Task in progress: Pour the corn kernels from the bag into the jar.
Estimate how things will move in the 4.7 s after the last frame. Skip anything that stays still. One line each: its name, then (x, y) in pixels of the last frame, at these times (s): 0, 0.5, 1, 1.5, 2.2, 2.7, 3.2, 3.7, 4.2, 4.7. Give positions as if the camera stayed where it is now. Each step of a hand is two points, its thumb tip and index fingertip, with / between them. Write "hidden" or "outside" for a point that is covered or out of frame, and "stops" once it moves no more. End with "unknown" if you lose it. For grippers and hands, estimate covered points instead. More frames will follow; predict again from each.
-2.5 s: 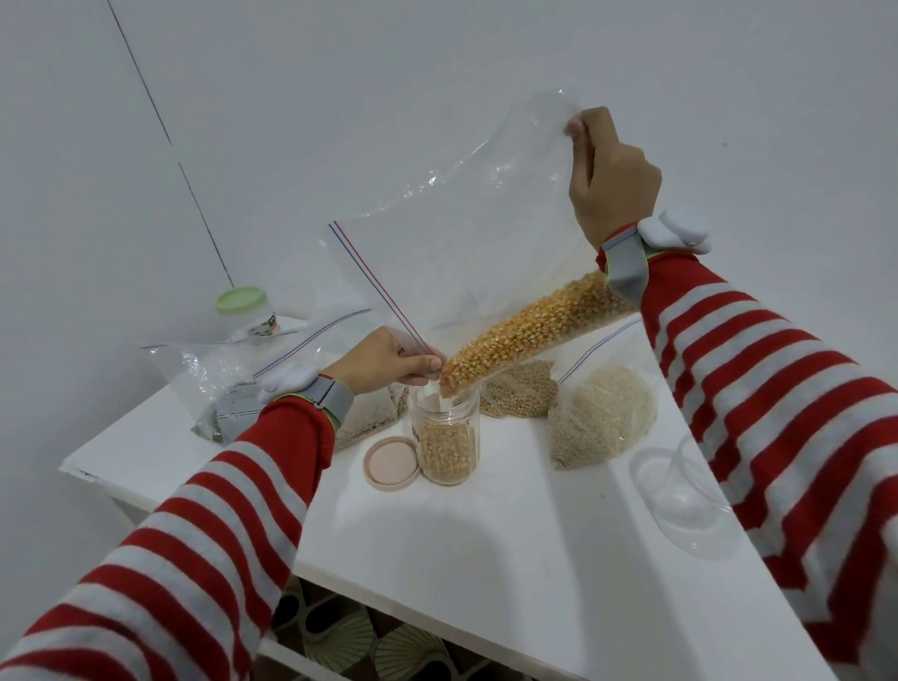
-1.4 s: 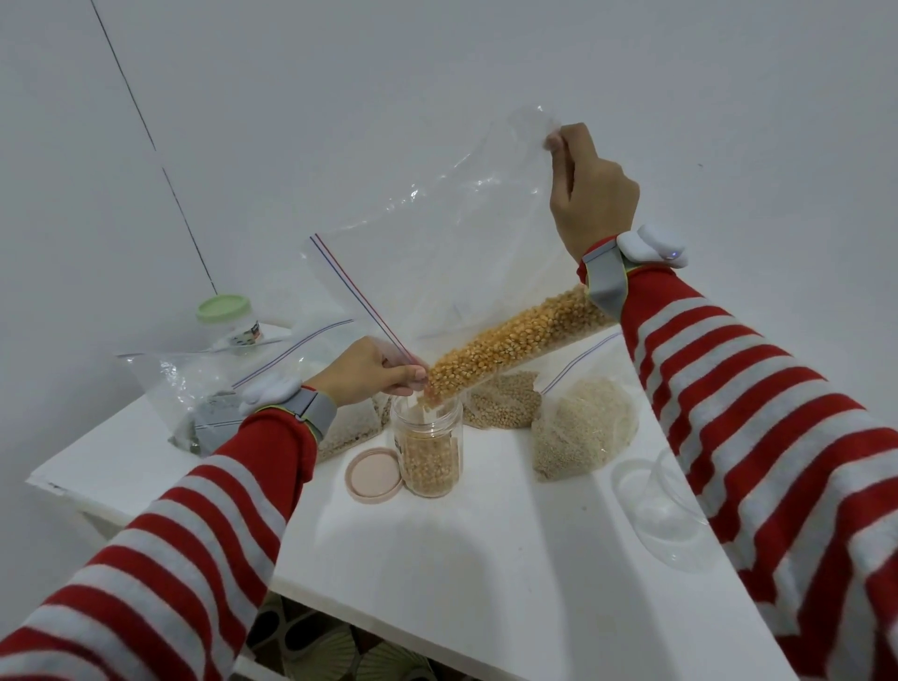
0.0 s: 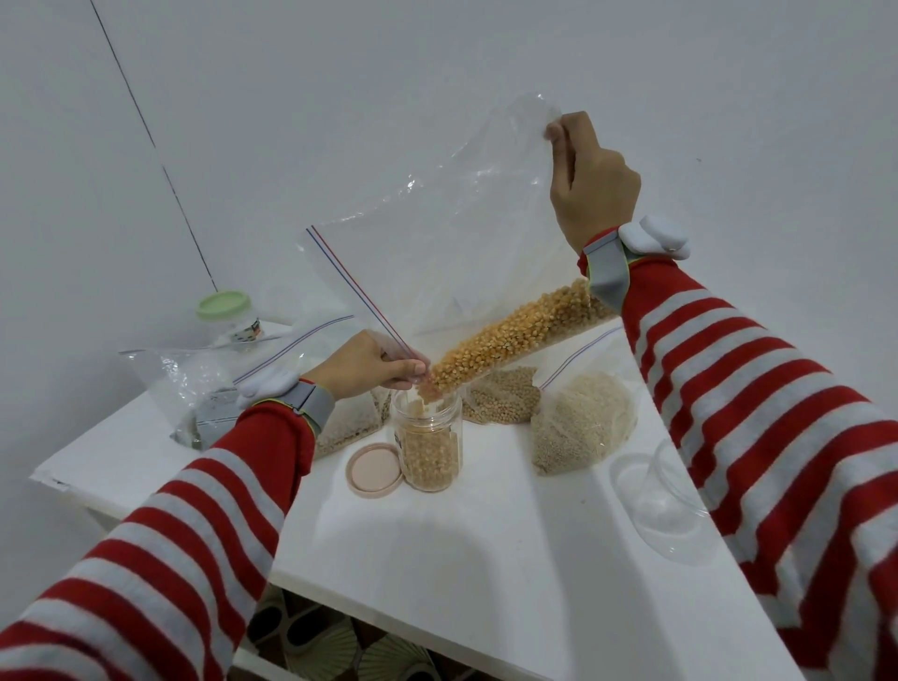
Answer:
right hand: (561, 126)/(565, 138) (563, 124)/(566, 136) (563, 124)/(566, 134) (562, 120)/(566, 130) (559, 119)/(563, 129) (560, 115)/(563, 128) (559, 111)/(562, 125) (560, 106)/(562, 121) (558, 102)/(560, 118) (554, 100)/(559, 113)

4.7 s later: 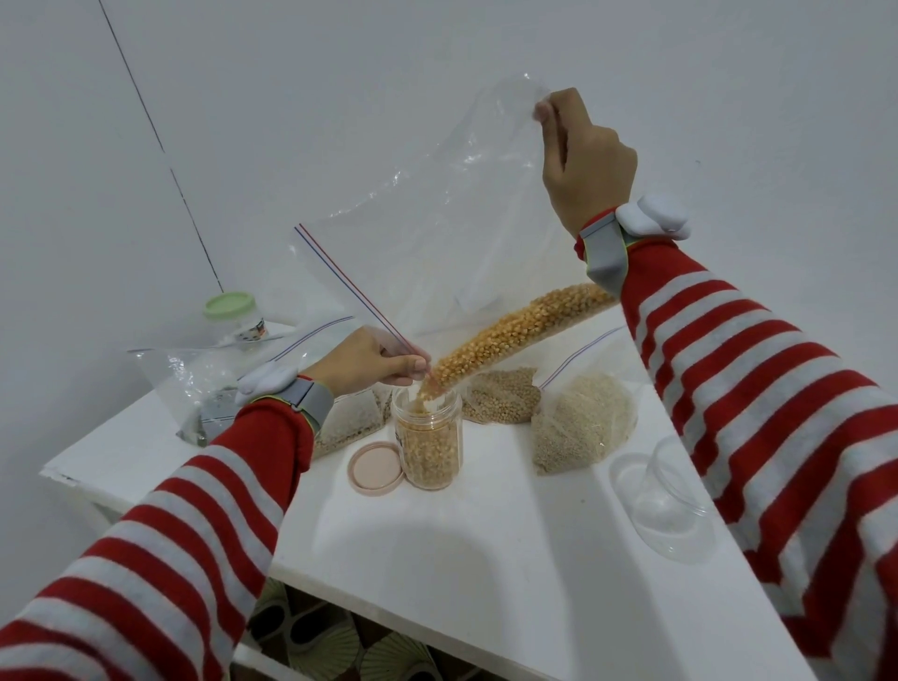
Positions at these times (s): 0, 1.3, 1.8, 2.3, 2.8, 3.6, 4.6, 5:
clear zip bag for corn kernels: (462, 256) (459, 253) (452, 250) (453, 248) (450, 247) (448, 245) stops
right hand: (550, 103)/(556, 116) (545, 99)/(549, 113) (533, 95)/(536, 106) (530, 92)/(536, 104) (522, 88)/(529, 103) (517, 86)/(524, 96) (512, 79)/(521, 88) (504, 79)/(515, 90)

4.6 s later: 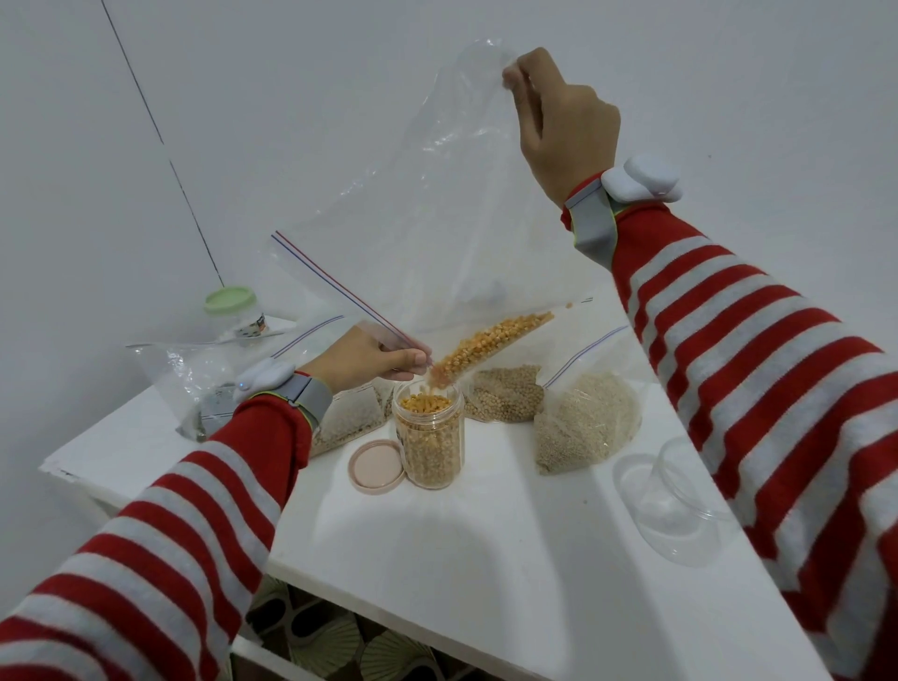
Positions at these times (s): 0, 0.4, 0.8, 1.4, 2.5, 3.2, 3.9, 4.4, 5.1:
clear zip bag for corn kernels: (449, 239) (446, 238) (439, 238) (421, 232) (389, 237) (392, 237) (390, 236) (402, 237) (398, 234)
left hand: (424, 356)/(427, 356) (423, 359)/(426, 359) (420, 360)/(421, 362) (413, 362)/(418, 362) (415, 368)/(410, 370) (420, 362)/(428, 361) (427, 359)/(420, 366) (416, 359)/(423, 364) (418, 357)/(427, 364)
right hand: (519, 69)/(529, 78) (512, 69)/(522, 81) (504, 70)/(513, 84) (473, 58)/(486, 80) (427, 40)/(443, 55) (434, 66)/(453, 84) (411, 39)/(427, 67) (406, 34)/(423, 58) (406, 31)/(423, 58)

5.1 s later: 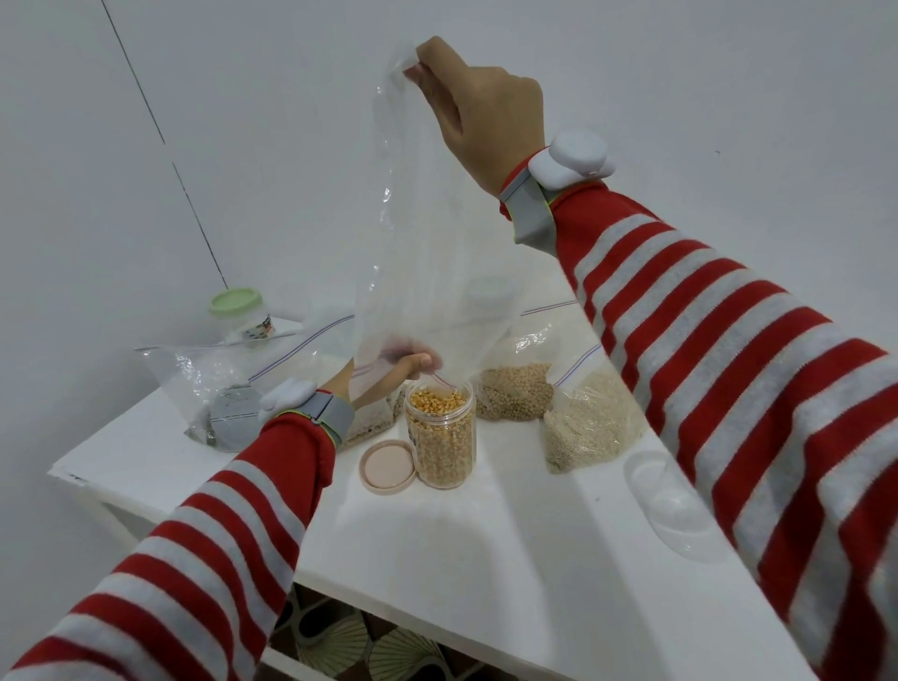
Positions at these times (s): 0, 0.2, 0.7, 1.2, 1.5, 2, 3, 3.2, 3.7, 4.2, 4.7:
clear zip bag for corn kernels: (428, 236) (427, 237) (433, 236) (498, 223) (553, 251) (504, 478) (509, 439) (509, 439) (509, 439) (509, 439) (486, 441)
clear labeled corn jar: (442, 440) (442, 440) (442, 440) (442, 440) (442, 440) (442, 440) (442, 444) (443, 443) (444, 434) (441, 425) (413, 418)
pink jar lid: (387, 466) (387, 466) (387, 466) (387, 466) (387, 466) (393, 463) (449, 384) (445, 387) (446, 387) (447, 384) (399, 375)
left hand: (429, 357)/(439, 364) (442, 363)/(442, 367) (440, 348)/(434, 339) (436, 273)/(431, 247) (510, 330)/(510, 266) (417, 487)/(399, 424) (479, 411)/(440, 352) (478, 393)/(425, 370) (489, 345)/(479, 365) (478, 395)/(462, 357) (430, 402)/(386, 342)
right hand: (425, 30)/(438, 57) (422, 40)/(435, 62) (460, 48)/(474, 65) (474, 246)/(515, 210) (534, 269)/(574, 240) (509, 459)/(511, 418) (421, 440)/(463, 389) (422, 443)/(463, 394) (421, 439)/(453, 381) (410, 439)/(453, 396) (520, 447)/(558, 416)

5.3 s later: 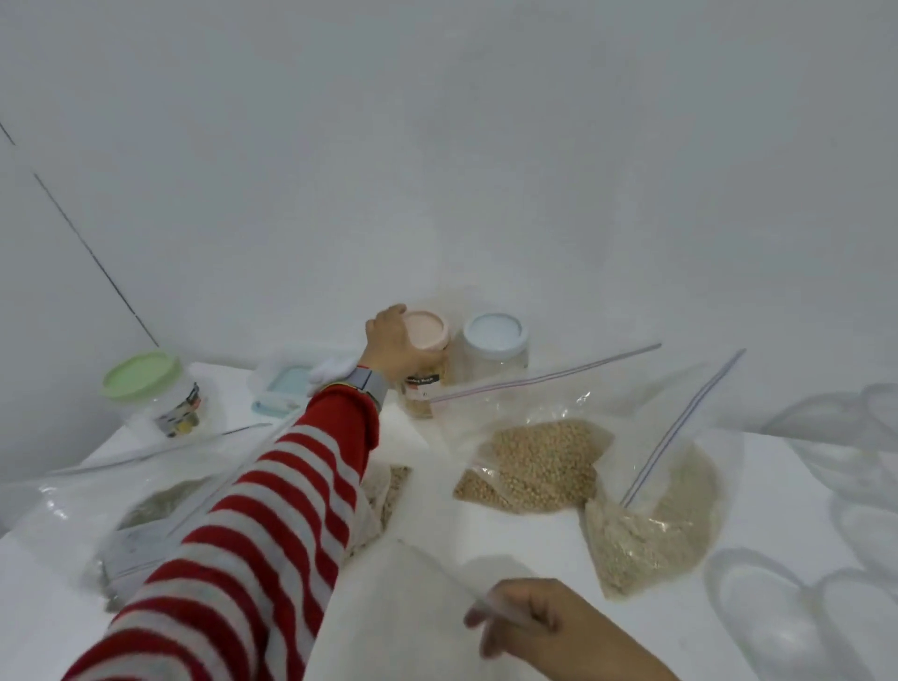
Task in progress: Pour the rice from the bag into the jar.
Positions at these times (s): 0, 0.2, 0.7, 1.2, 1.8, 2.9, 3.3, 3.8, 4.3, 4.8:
clear zip bag for corn kernels: (414, 618) (426, 555) (274, 309) (291, 351) (301, 377) hidden hidden hidden hidden hidden
empty clear plastic jar: (495, 372) (495, 372) (495, 372) (495, 372) (466, 340) outside outside outside stops
light blue jar lid: (495, 333) (495, 333) (495, 333) (495, 333) (469, 299) (450, 605) (450, 563) (375, 611) (380, 635) (385, 664)
zip bag of rice: (659, 498) (659, 498) (659, 498) (659, 498) (659, 498) (659, 498) (659, 498) (682, 484) (633, 506) (654, 514)
left hand: (449, 352)/(404, 306) (445, 354)/(400, 305) (327, 326)/(320, 267) (323, 360)/(309, 370) (313, 345)/(325, 341) (508, 535)/(402, 595) (501, 579)/(459, 472) (411, 637)/(352, 545) (631, 515)/(626, 501) (682, 616)/(643, 569)
right hand: (485, 630)/(471, 627) (505, 561)/(484, 530) (296, 285)/(292, 263) (347, 406)/(326, 354) (435, 326)/(493, 289) (402, 653)/(458, 537) (406, 656)/(470, 524) (612, 498)/(633, 463) (651, 489)/(655, 495) (686, 579)/(655, 595)

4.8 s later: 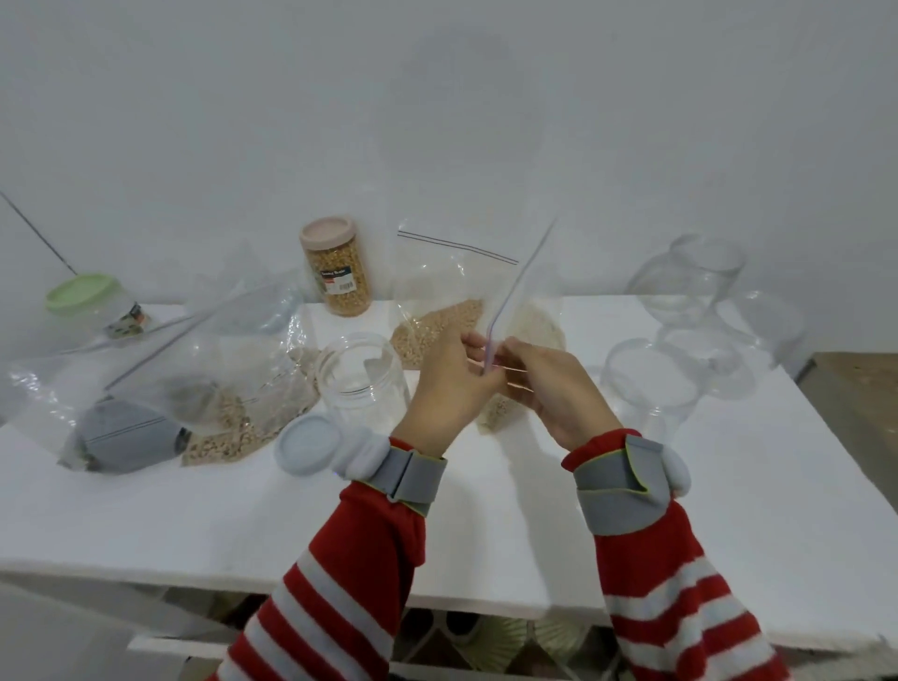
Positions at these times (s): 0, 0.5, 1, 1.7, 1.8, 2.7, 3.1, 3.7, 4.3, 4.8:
zip bag of rice: (522, 344) (523, 341) (524, 341) (524, 340) (524, 341) (497, 242) (445, 193) (450, 315) (451, 330) (451, 348)
left hand: (506, 365)/(483, 344) (487, 382)/(487, 389) (481, 401)/(479, 401) (478, 386)/(476, 378) (492, 349)/(476, 337) (516, 67)/(521, 92) (365, 17)/(386, 43) (390, 230)/(400, 244) (399, 264)/(395, 255) (380, 315)/(380, 316)
right hand: (508, 343)/(488, 356) (490, 376)/(485, 378) (494, 401)/(485, 404) (489, 380)/(489, 386) (512, 353)/(498, 373) (559, 292)/(512, 309) (515, 151)/(503, 164) (522, 255)/(528, 243) (525, 303)/(522, 302) (504, 298)/(499, 298)

